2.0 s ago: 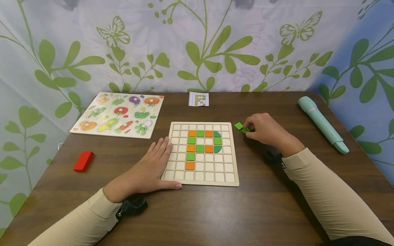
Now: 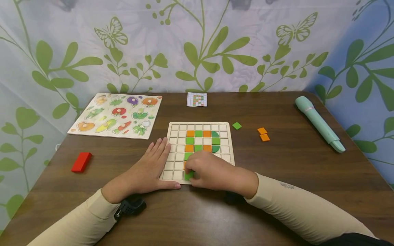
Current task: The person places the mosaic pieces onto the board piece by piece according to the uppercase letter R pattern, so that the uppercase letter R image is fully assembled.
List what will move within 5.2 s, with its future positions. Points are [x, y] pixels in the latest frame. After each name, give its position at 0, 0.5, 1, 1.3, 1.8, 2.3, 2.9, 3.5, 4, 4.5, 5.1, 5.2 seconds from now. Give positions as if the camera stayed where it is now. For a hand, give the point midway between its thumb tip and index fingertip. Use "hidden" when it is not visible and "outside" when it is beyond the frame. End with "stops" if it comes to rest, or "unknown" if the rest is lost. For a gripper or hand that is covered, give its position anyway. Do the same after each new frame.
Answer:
right hand: [194, 178] [193, 179] [195, 179] [199, 172] [217, 156] [242, 138] [261, 128] [263, 127] [263, 129] stops

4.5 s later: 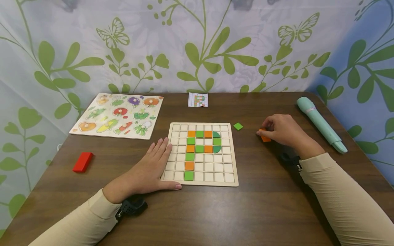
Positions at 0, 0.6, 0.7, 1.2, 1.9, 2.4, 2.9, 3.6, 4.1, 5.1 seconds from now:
orange square tile: [262, 131] [262, 131] [262, 131] [261, 130] [254, 131] [238, 137] [220, 144] [201, 156] stops
right hand: [264, 131] [264, 132] [265, 132] [264, 131] [257, 133] [241, 140] [221, 149] [203, 160] stops

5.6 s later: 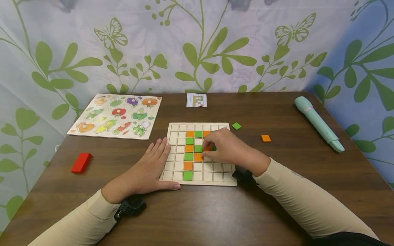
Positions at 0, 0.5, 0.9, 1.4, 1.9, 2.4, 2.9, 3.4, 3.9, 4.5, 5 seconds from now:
green square tile: [236, 126] [236, 126] [236, 126] [236, 126] [236, 125] [236, 126] [236, 127] [237, 127] [232, 129] [219, 142] [213, 154]
right hand: [206, 155] [220, 140] [230, 132] [237, 127] [240, 126] [240, 126] [240, 127] [240, 129] [234, 131] [221, 145] [214, 158]

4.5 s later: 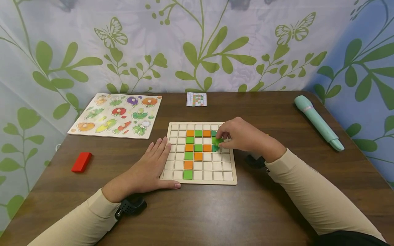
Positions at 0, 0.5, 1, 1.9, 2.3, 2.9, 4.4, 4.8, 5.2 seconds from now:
green square tile: [219, 141] [213, 154] [210, 160] [208, 165] stops
right hand: [221, 144] [214, 157] [211, 163] [210, 167] [212, 168] [212, 167] [257, 136] [267, 136] [269, 136]

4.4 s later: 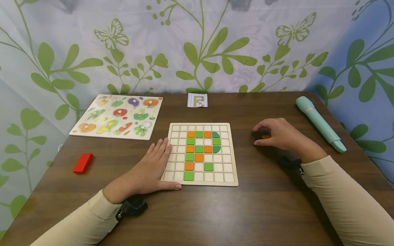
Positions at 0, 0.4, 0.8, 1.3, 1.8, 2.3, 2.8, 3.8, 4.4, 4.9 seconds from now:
orange square tile: [266, 137] [266, 137] [266, 137] [266, 137] [266, 138] [265, 139] [257, 142] [229, 159] [220, 171] [219, 175]
right hand: [258, 138] [268, 138] [270, 138] [269, 138] [269, 138] [269, 139] [260, 142] [230, 163] [221, 175] [220, 180]

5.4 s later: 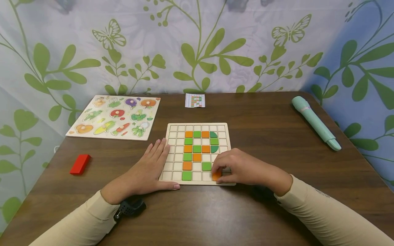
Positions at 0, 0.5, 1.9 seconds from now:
right hand: [218, 181] [218, 181] [238, 140]

